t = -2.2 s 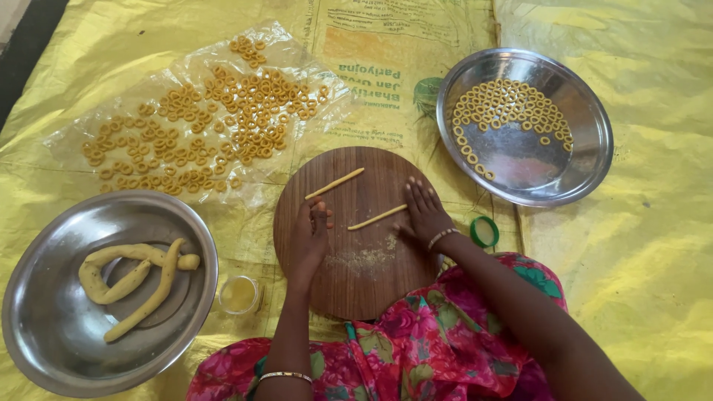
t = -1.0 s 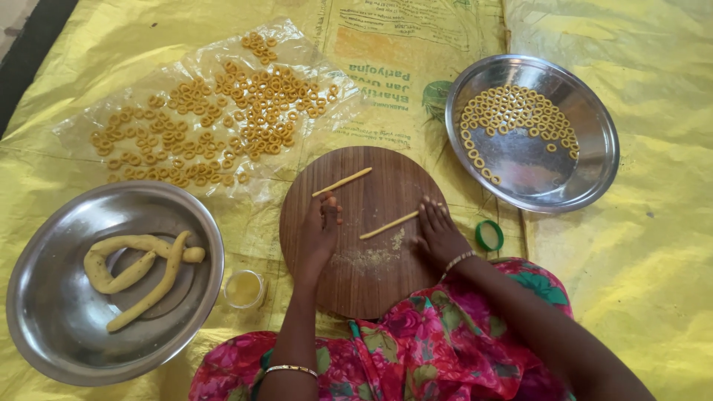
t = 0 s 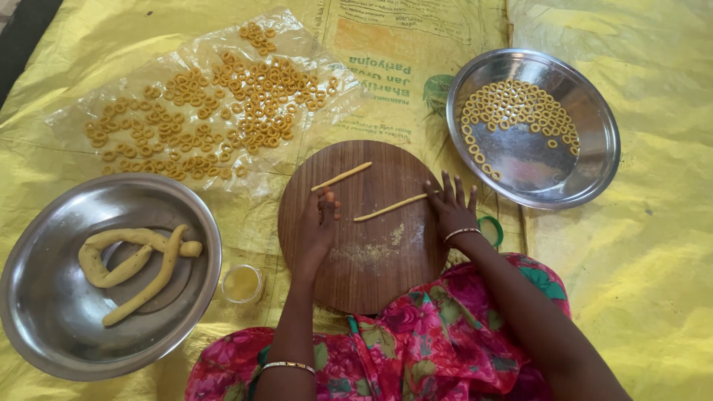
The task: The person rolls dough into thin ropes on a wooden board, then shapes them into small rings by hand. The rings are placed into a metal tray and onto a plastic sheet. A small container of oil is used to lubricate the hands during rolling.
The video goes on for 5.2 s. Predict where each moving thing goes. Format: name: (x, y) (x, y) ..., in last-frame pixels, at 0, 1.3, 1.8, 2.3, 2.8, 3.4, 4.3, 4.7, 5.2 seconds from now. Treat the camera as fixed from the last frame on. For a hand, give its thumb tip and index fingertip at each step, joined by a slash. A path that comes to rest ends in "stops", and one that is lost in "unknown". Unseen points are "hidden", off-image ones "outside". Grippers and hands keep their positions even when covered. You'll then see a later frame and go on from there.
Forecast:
long thin yellow dough rope: (397, 205) (406, 222) (398, 209) (400, 214) (400, 218) (396, 208) (387, 203) (387, 212) (384, 217)
right hand: (442, 212)/(428, 183) (472, 220)/(459, 192) (406, 217)/(418, 188) (411, 231)/(419, 201) (443, 216)/(435, 205) (390, 227)/(403, 196) (371, 212)/(387, 182) (373, 239)/(384, 206) (363, 252)/(373, 219)

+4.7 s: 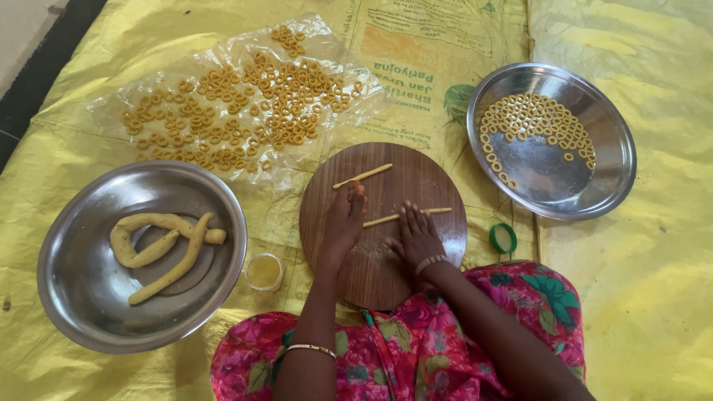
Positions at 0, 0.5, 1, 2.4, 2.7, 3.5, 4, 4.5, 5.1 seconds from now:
long thin yellow dough rope: (405, 215) (402, 219) (400, 222) (397, 212) (398, 223) (398, 229) (396, 229) (392, 227) (388, 213)
left hand: (361, 190)/(360, 187) (358, 190)/(357, 187) (354, 188)/(351, 185) (347, 185)/(345, 183) (343, 181)/(344, 180) (342, 182)/(341, 186) stops
right hand: (390, 241)/(403, 209) (380, 252)/(392, 220) (374, 260)/(382, 226) (351, 238)/(356, 208) (351, 258)/(355, 226) (338, 271)/(339, 242) (332, 278)/(331, 247) (330, 274)/(326, 247) (341, 239)/(340, 213)

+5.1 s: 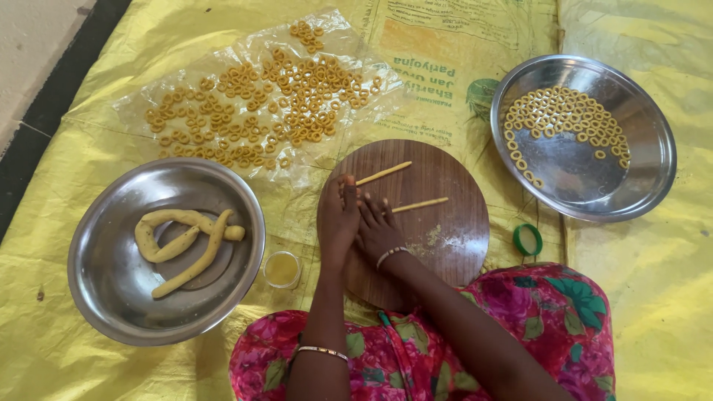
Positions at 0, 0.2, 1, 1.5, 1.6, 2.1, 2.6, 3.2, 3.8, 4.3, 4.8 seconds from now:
long thin yellow dough rope: (402, 208) (406, 219) (404, 222) (406, 207) (407, 214) (408, 212) (410, 211) (414, 212) (418, 201) stops
right hand: (355, 234)/(354, 207) (354, 254)/(358, 223) (374, 254)/(380, 220) (381, 224)/(391, 192) (385, 234)/(395, 200) (396, 226)/(407, 196) (403, 225)/(418, 191) (413, 232)/(433, 196) (429, 210)/(446, 179) (440, 208)/(461, 179) (445, 206)/(468, 178)

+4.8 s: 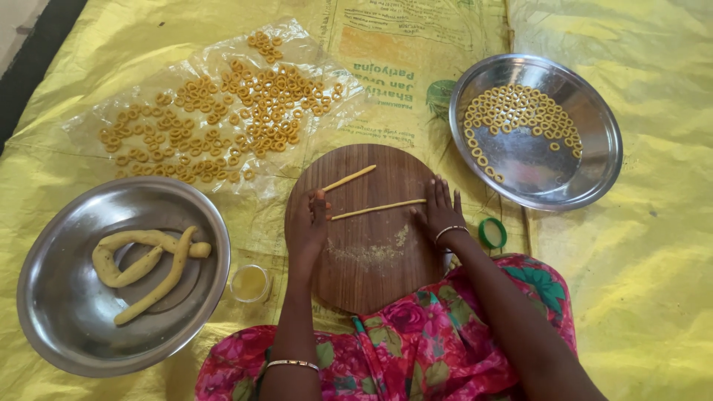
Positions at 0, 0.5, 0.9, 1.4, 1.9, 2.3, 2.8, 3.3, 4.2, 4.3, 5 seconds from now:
long thin yellow dough rope: (388, 206) (397, 218) (396, 219) (408, 132) (361, 193) (364, 199) (361, 195) (363, 192) stops
left hand: (323, 192)/(323, 191) (322, 190)/(322, 191) (318, 192)/(319, 192) (320, 191)/(323, 191) (354, 219)/(364, 223) (360, 215)/(364, 213) (362, 215)/(363, 215) (365, 216)/(365, 215) (375, 225)/(369, 216) (372, 226)/(365, 216) (354, 213)/(352, 208)
right hand: (413, 209)/(433, 180) (436, 199)/(435, 183) (344, 236)/(346, 229) (418, 125)/(427, 125) (378, 241)/(382, 233) (399, 217)/(396, 216) (380, 221)/(378, 218) (379, 225)/(376, 218) stops

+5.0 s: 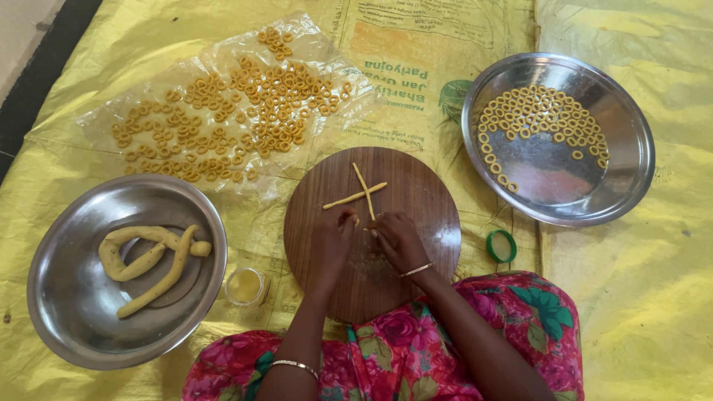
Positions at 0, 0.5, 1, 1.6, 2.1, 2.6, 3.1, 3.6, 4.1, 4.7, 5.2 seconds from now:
small yellow dough ring: (355, 221) (365, 223) (374, 226) (376, 227) (373, 227) (353, 232) hidden hidden hidden hidden hidden
left hand: (352, 218)/(351, 213) (359, 217)/(358, 216) (369, 223)/(371, 222) (368, 222)/(367, 215) (369, 221)/(365, 214) (351, 225)/(352, 224) (348, 226)/(349, 225) (359, 220)/(358, 218) (363, 218)/(364, 218) (364, 217)/(369, 218) (368, 223)/(370, 218)
right hand: (375, 235)/(370, 227) (376, 229)/(376, 222) (385, 221)/(384, 218) (385, 223)/(384, 216) (383, 222)/(381, 218) (377, 239)/(373, 230) (372, 244)/(370, 236) (380, 234)/(380, 229) (380, 227)/(375, 220) stops

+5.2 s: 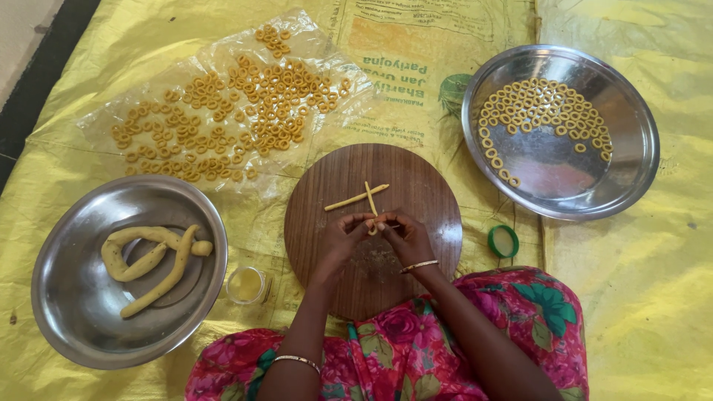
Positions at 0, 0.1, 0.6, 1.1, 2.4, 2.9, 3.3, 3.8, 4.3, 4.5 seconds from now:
long thin yellow dough rope: (371, 200) (372, 202) (376, 208) (376, 207) (376, 213) stops
left hand: (371, 221)/(372, 216) (372, 221)/(373, 216) (374, 227)/(372, 224) (367, 221)/(366, 217) (374, 222)/(371, 216) (377, 224)/(371, 211) (369, 219)/(372, 217) (369, 219)/(371, 218) (367, 220)/(366, 217) (353, 217)/(350, 215)
right hand: (380, 226)/(377, 222) (389, 218)/(384, 214) (380, 232)/(378, 220) (382, 234)/(378, 222) (381, 223)/(381, 217) (384, 224)/(382, 220) (384, 221)/(380, 219) (384, 220)/(383, 215) (385, 221)/(385, 214) (382, 257)/(372, 246)

